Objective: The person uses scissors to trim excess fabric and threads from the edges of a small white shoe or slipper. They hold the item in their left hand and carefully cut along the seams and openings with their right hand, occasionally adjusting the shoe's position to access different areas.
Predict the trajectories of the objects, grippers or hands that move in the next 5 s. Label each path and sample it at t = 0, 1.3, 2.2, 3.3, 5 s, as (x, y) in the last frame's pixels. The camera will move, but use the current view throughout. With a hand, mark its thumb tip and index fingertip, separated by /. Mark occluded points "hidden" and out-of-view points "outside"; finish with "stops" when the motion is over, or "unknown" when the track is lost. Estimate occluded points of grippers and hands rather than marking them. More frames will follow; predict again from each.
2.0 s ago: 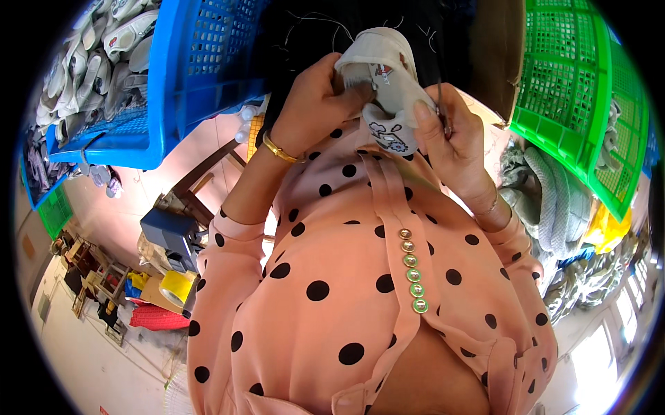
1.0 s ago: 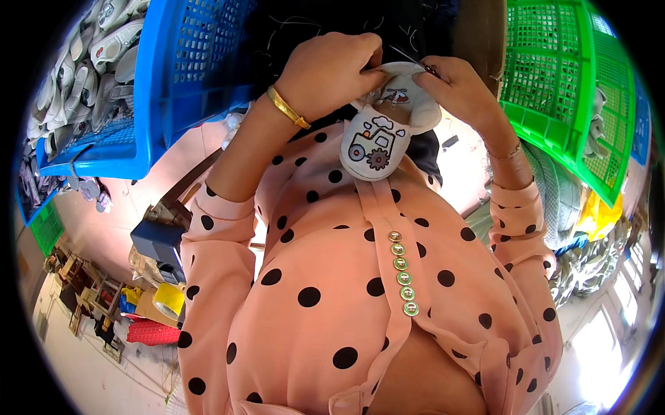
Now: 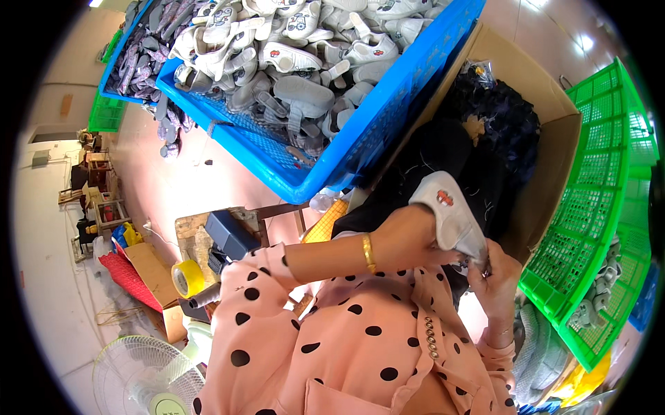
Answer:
small white shoe with tractor print: (371, 50) (417, 17) (456, 243) (467, 245) (455, 246)
small metal scissors: (485, 267) (566, 222) (490, 240) (497, 250) (477, 240)
left hand: (448, 260)/(456, 242) (402, 22)/(392, 28) (422, 403)/(435, 396) (452, 259)/(471, 221) (434, 274)/(441, 256)
right hand: (467, 266)/(479, 240) (555, 204)/(544, 191) (477, 242)/(470, 257) (486, 249)/(478, 271) (474, 248)/(479, 247)

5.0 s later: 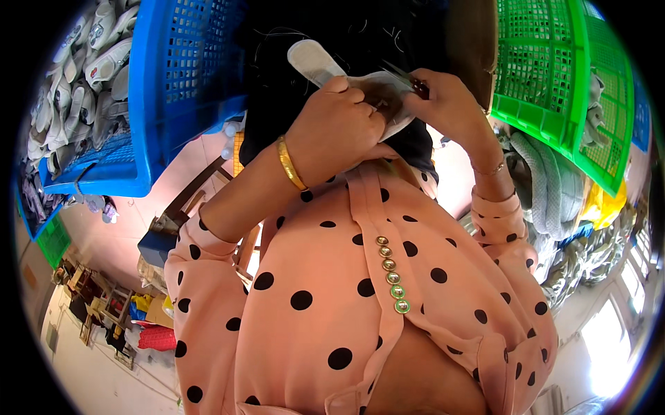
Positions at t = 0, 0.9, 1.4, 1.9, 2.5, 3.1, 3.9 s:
small white shoe with tractor print: (380, 102) (367, 123) (371, 127) (374, 130) (376, 135) (369, 137) (373, 81)
small metal scissors: (410, 81) (413, 78) (431, 77) (415, 88) (406, 81) (415, 99) (431, 67)
left hand: (376, 149)/(373, 122) (371, 90)/(375, 83) (371, 97)/(373, 90) (372, 93)/(373, 86) (375, 100)/(373, 91) (353, 60)/(342, 29) (342, 88)/(321, 45)
right hand: (411, 92)/(419, 89) (409, 89)/(417, 90) (419, 93)/(446, 84) (436, 90)/(443, 82) (441, 94)/(438, 99) (414, 115)/(437, 102) (403, 65)/(406, 62)

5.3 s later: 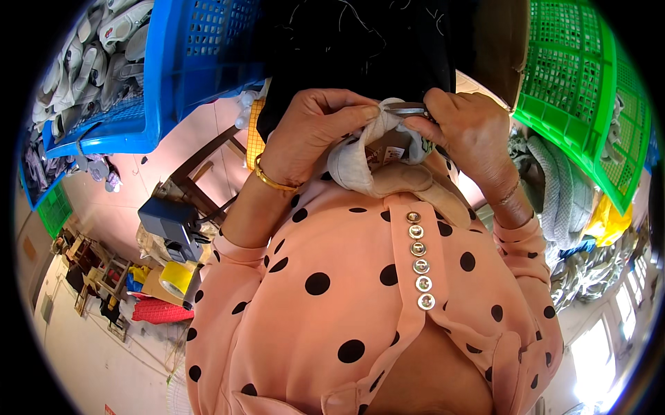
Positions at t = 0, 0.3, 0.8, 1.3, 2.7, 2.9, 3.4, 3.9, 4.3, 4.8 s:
small white shoe with tractor print: (378, 154) (379, 153) (386, 152) (385, 146) (375, 162) (376, 161) (369, 166) (375, 164) stops
small metal scissors: (410, 110) (411, 110) (420, 62) (435, 97) (420, 119) (420, 119) (409, 122) (414, 117) (406, 116) (426, 86)
right hand: (404, 123)/(442, 117) (403, 123)/(436, 118) (417, 83)/(424, 69) (421, 92)/(419, 85) (405, 132)/(435, 121) (402, 132)/(434, 125) (415, 124)/(416, 137) (410, 140)/(440, 123) (403, 134)/(438, 124) (415, 113)/(429, 109)

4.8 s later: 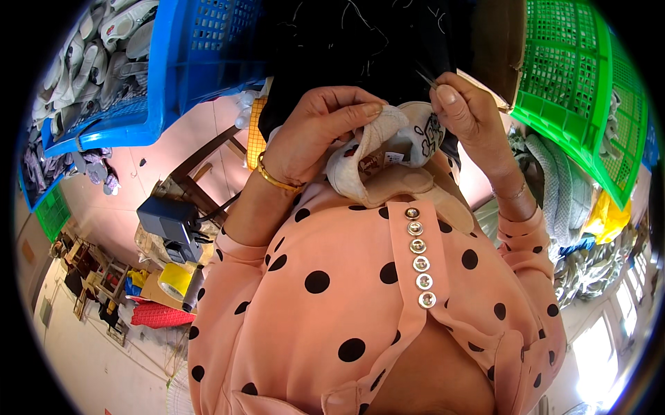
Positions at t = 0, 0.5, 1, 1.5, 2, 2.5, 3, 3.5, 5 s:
small white shoe with tractor print: (382, 154) (407, 100) (398, 86) (395, 86) (413, 61) (379, 26) (399, 79) (391, 103) (384, 153)
small metal scissors: (429, 80) (457, 92) (446, 85) (455, 82) (489, 71) (467, 65) (459, 73) (475, 91) (419, 105)
left hand: (372, 110)/(387, 108) (376, 109)/(389, 94) (375, 116)/(369, 103) (281, 44)/(270, 3) (344, 87)/(292, 2) (355, 36)/(361, 13) (353, 54)/(373, 23) (376, 83)/(373, 75) (379, 119)/(388, 114)
right hand: (419, 106)/(432, 103) (431, 85)/(431, 102) (417, 105)/(412, 111) (428, 99)/(421, 102) (458, 81)/(451, 72) (443, 76)/(434, 69) (443, 84)/(446, 51) (440, 89)/(457, 63) (419, 118)/(454, 113)

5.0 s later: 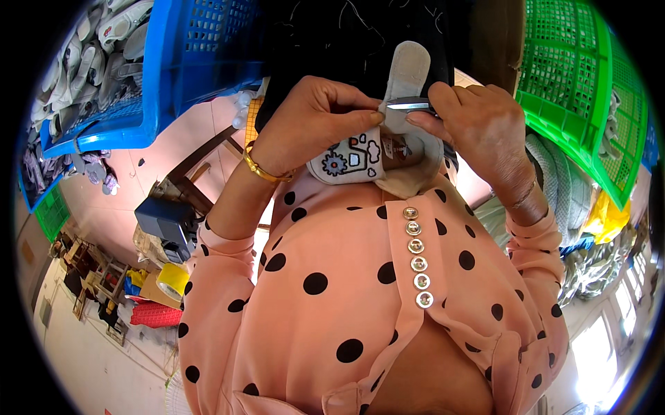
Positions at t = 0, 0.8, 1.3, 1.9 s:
small metal scissors: (415, 105) (430, 83) (440, 81) (434, 87)
left hand: (375, 120)/(383, 115) (377, 117)/(383, 112) (386, 108)/(386, 110) (386, 115)/(387, 109)
right hand: (415, 119)/(451, 114) (419, 96)/(426, 93) (412, 96)/(401, 94) (402, 98)/(403, 95)

